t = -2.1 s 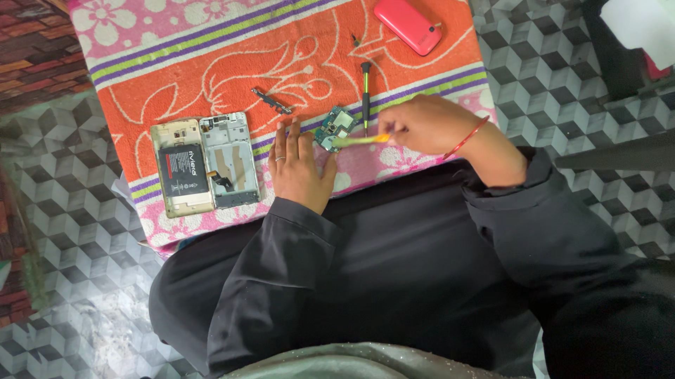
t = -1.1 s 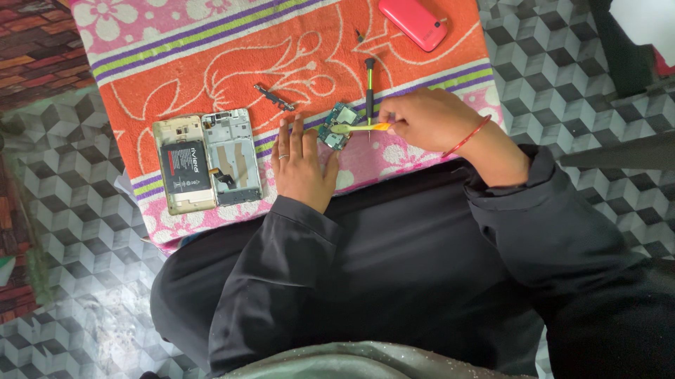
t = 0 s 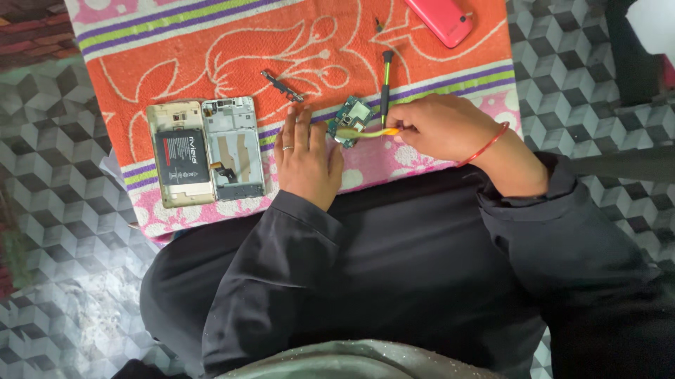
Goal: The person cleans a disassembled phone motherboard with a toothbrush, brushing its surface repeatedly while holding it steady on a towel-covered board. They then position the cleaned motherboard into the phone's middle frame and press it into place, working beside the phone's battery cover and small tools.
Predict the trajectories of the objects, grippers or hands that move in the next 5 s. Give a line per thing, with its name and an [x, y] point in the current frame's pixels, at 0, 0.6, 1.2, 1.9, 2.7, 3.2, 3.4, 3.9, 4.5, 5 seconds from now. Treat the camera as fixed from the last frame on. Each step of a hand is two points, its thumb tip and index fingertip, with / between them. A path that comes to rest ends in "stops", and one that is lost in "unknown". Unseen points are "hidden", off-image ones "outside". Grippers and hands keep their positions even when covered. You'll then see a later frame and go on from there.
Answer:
yellow toothbrush: [391, 132] [383, 137] [392, 132] [392, 136] [383, 139] [390, 132] [388, 136] [378, 147] [382, 130] [381, 138]
black and green screwdriver: [385, 86] [385, 86] [385, 86] [421, 92] [426, 96] stops
right hand: [399, 135]/[396, 129] [390, 143]/[391, 138] [407, 138]/[406, 134] [403, 140]/[404, 139] [393, 141]/[395, 141] [402, 136]/[403, 134] [394, 140]/[397, 133] [385, 152]/[390, 148] [391, 136]/[396, 130] [387, 143]/[394, 135]

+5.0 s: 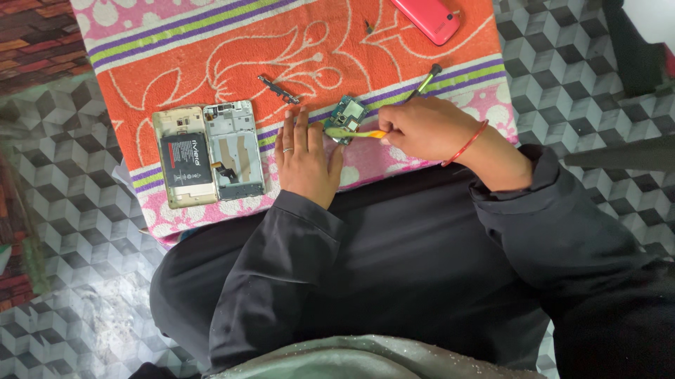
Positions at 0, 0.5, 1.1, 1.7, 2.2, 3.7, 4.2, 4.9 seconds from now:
yellow toothbrush: [379, 135] [376, 142] [375, 142] [376, 132] [375, 132] [370, 152] [370, 152] [376, 143]
right hand: [385, 139]/[392, 132] [384, 145]/[390, 141] [381, 147]/[388, 142] [383, 137]/[388, 130] [380, 139]/[387, 132] [377, 159]/[385, 152] [378, 161]/[385, 151] [388, 153]/[397, 146]

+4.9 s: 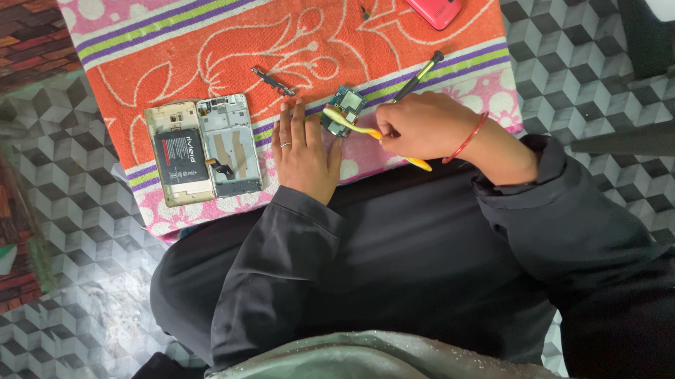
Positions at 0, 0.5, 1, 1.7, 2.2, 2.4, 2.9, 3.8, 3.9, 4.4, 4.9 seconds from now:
yellow toothbrush: [376, 134] [378, 129] [378, 141] [372, 143] [375, 135] [377, 128] [380, 126] [385, 113] [385, 113] [385, 131] [398, 118]
right hand: [388, 143]/[397, 135] [390, 140]/[400, 129] [390, 149]/[397, 142] [381, 148]/[390, 142] [388, 145]/[395, 135] [386, 138]/[390, 128] [400, 127]/[394, 125] [399, 116]/[393, 110] [397, 119]/[394, 112] [405, 128]/[396, 129] [418, 119]/[407, 117]

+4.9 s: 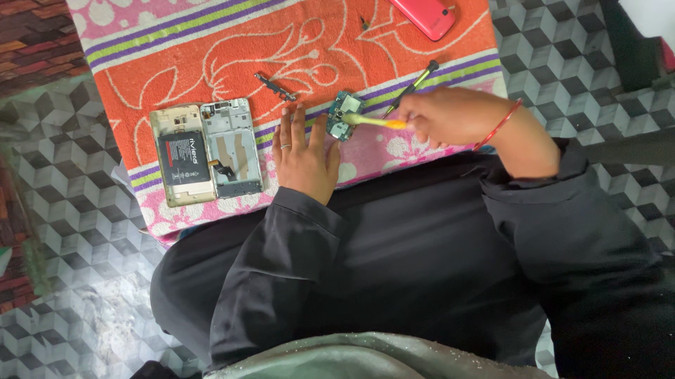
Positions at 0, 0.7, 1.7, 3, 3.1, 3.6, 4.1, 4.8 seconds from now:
yellow toothbrush: [397, 124] [382, 122] [388, 120] [386, 143] [383, 145] [360, 155] [371, 135] [425, 89]
green phone motherboard: [343, 116] [343, 116] [344, 116] [334, 109] [319, 111] [316, 137] [318, 137] [352, 76]
left hand: [337, 146]/[323, 115] [338, 146]/[320, 115] [335, 147]/[326, 114] [334, 126]/[323, 107] [315, 121]/[309, 107] [306, 136]/[309, 127] [307, 136]/[315, 129] [352, 68]/[344, 56]
right hand: [416, 125]/[405, 123] [398, 123]/[393, 121] [403, 122]/[400, 116] [399, 150]/[391, 148] [395, 150]/[387, 148] [363, 167]/[354, 145] [375, 138]/[361, 116] [413, 85]/[418, 58]

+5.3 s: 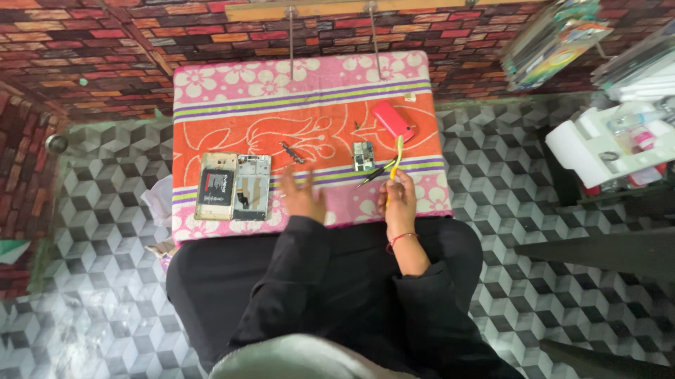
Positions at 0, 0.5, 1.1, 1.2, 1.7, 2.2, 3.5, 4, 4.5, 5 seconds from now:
yellow toothbrush: [393, 174] [388, 170] [369, 178] [370, 177] [350, 185] [346, 186] [358, 185] [342, 176] [347, 160] [359, 164]
silver phone middle frame: [252, 187] [292, 187] [324, 188] stops
left hand: [328, 179]/[315, 149] [323, 205]/[309, 178] [347, 233]/[350, 206] [347, 237]/[331, 208] [330, 266]/[306, 261] [334, 267]/[319, 270] [344, 252]/[340, 235] [346, 236]/[340, 194] [354, 231]/[340, 194] [342, 221]/[339, 196]
right hand: [387, 171]/[392, 159] [383, 169]/[388, 158] [364, 178]/[368, 169] [365, 180]/[368, 171] [346, 192]/[349, 183] [340, 196]/[345, 183] [361, 194]/[358, 182] [347, 177]/[337, 168] [351, 166]/[344, 158] [363, 166]/[357, 159]

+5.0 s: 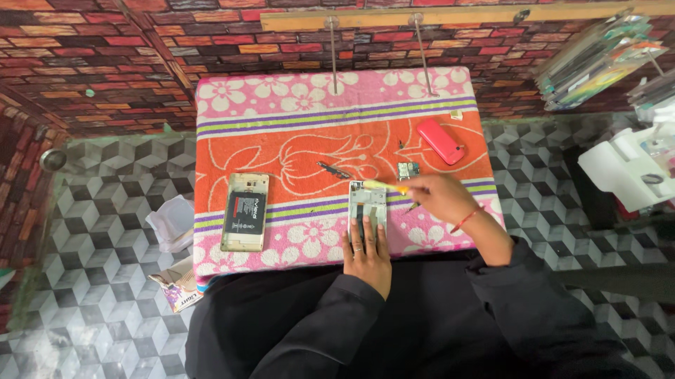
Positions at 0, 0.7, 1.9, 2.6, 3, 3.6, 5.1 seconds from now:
yellow toothbrush: [402, 189] [411, 194] [385, 209] [389, 217] [405, 236] [396, 242] [421, 228]
left hand: [381, 252]/[377, 225] [377, 253]/[375, 225] [378, 255]/[376, 226] [361, 263]/[347, 207] [361, 263]/[345, 214] [361, 264]/[339, 210] [363, 262]/[347, 215]
right hand: [408, 192]/[399, 183] [424, 201]/[412, 193] [395, 209]/[379, 200] [400, 225]/[386, 215] [420, 237]/[403, 233] [412, 243]/[395, 239] [432, 233]/[416, 228]

